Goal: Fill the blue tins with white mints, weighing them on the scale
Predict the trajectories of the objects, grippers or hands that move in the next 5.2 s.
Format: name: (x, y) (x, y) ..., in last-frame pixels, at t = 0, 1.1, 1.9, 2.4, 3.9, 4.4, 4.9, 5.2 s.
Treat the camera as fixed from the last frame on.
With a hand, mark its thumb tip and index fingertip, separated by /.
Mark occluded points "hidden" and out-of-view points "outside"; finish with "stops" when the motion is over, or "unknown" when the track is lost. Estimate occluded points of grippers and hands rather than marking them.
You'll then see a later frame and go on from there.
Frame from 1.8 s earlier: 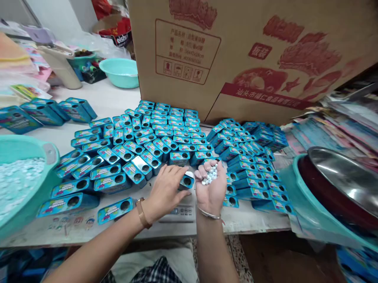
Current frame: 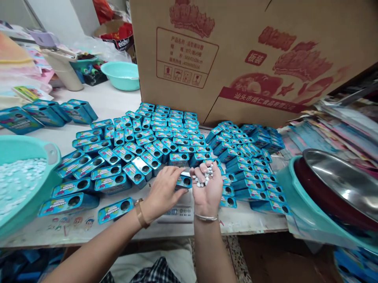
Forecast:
blue tin: (184, 182) (181, 182) (185, 181) (184, 181) (47, 247) (59, 225) (58, 220) (58, 220)
blue tin: (116, 210) (116, 210) (116, 210) (116, 210) (116, 210) (116, 210) (142, 204) (183, 183)
handful of white mints: (204, 178) (238, 180) (220, 177) (206, 175) (213, 185) (215, 186) (219, 186) (219, 184)
left hand: (186, 189)/(188, 170) (158, 183)/(155, 157) (186, 187)/(189, 171) (192, 182)/(192, 181) (23, 270)/(33, 245) (53, 234)/(66, 211) (138, 209)/(145, 196) (180, 188)/(186, 178)
right hand: (215, 161)/(210, 166) (240, 171)/(243, 176) (229, 165)/(224, 170) (215, 160)/(210, 166) (214, 174)/(218, 179) (217, 174)/(219, 179) (223, 173)/(223, 178) (225, 171)/(224, 176)

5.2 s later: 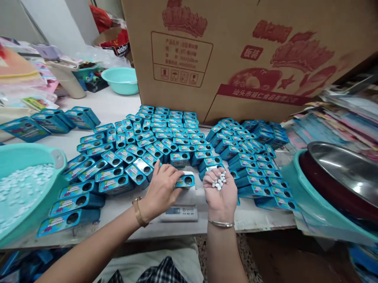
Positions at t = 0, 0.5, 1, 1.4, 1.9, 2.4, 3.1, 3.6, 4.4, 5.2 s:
handful of white mints: (219, 182) (214, 173) (204, 170) (198, 167) (231, 173) (216, 174) (201, 169) (225, 173) (232, 185) (208, 189)
left hand: (181, 186)/(186, 176) (152, 188)/(132, 158) (180, 190)/(179, 167) (188, 186)/(188, 173) (170, 188)/(168, 168) (169, 193)/(169, 175) (186, 185)/(187, 172) (178, 186)/(177, 168) (156, 199)/(162, 191) (202, 206)/(214, 196)
right hand: (225, 168)/(224, 173) (222, 162)/(219, 166) (213, 156)/(208, 160) (208, 157)/(202, 160) (236, 163)/(233, 166) (224, 166)/(220, 167) (213, 159)/(208, 162) (229, 163)/(229, 166) (235, 177)/(235, 180) (208, 184)/(206, 184)

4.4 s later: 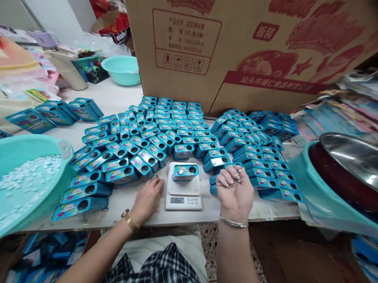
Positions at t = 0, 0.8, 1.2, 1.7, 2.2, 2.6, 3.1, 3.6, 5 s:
blue tin: (185, 172) (185, 172) (185, 172) (188, 171) (187, 172) (187, 172) (158, 192) (143, 216) (143, 216)
handful of white mints: (238, 176) (213, 179) (228, 179) (216, 161) (253, 174) (280, 200) (284, 213) (300, 221) (287, 225)
left hand: (161, 189)/(166, 182) (208, 196)/(221, 186) (169, 172)/(172, 164) (183, 170)/(183, 172) (155, 147)/(155, 144) (164, 174)/(157, 150) (158, 191)/(162, 179) (168, 200)/(168, 178) (228, 181)/(243, 167)
right hand: (241, 168)/(241, 171) (213, 174)/(212, 175) (236, 169)/(234, 171) (225, 152)/(219, 155) (258, 166)/(256, 169) (286, 192)/(285, 195) (283, 207)/(288, 209) (308, 212)/(303, 214) (290, 218)/(288, 221)

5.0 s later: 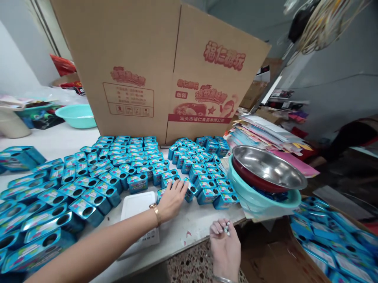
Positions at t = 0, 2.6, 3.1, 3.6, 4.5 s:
handful of white mints: (227, 229) hidden hidden hidden (241, 240)
left hand: (180, 202)/(189, 185) (161, 138)/(161, 134) (162, 141)/(163, 140) (176, 166)/(180, 158) (197, 194)/(194, 180)

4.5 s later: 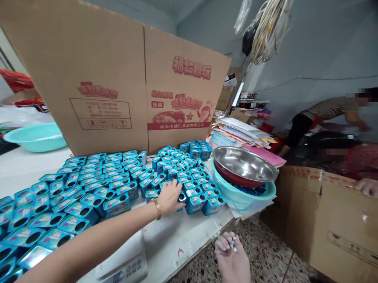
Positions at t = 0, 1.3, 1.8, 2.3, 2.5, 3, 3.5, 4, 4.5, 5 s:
blue tin: (194, 193) (194, 193) (194, 194) (134, 241) (116, 233) (115, 232) (115, 232) (115, 232) (121, 227) (123, 226)
blue tin: (197, 203) (197, 203) (202, 204) (133, 267) (115, 249) outside outside outside stops
handful of white mints: (233, 244) (237, 247) (236, 247) (216, 241) (208, 238) (181, 230) (144, 211) (132, 206) (125, 207) (124, 207)
left hand: (185, 205)/(181, 190) (192, 202)/(190, 190) (204, 210)/(202, 199) outside/(135, 260) (112, 261)/(117, 245) outside outside (96, 254)/(90, 221) (124, 230)/(126, 216) (123, 230)/(125, 216)

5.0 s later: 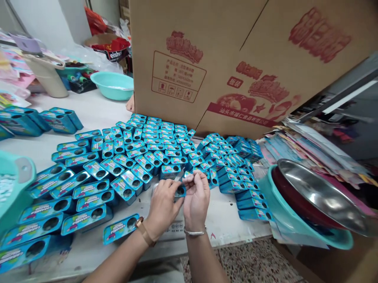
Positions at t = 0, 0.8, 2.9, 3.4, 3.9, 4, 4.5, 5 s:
handful of white mints: hidden hidden hidden hidden (190, 177) (211, 184) (204, 180) (195, 180)
left hand: (181, 196)/(184, 185) (174, 190)/(176, 192) unknown
right hand: (198, 175)/(196, 174) (208, 180)/(206, 180) unknown

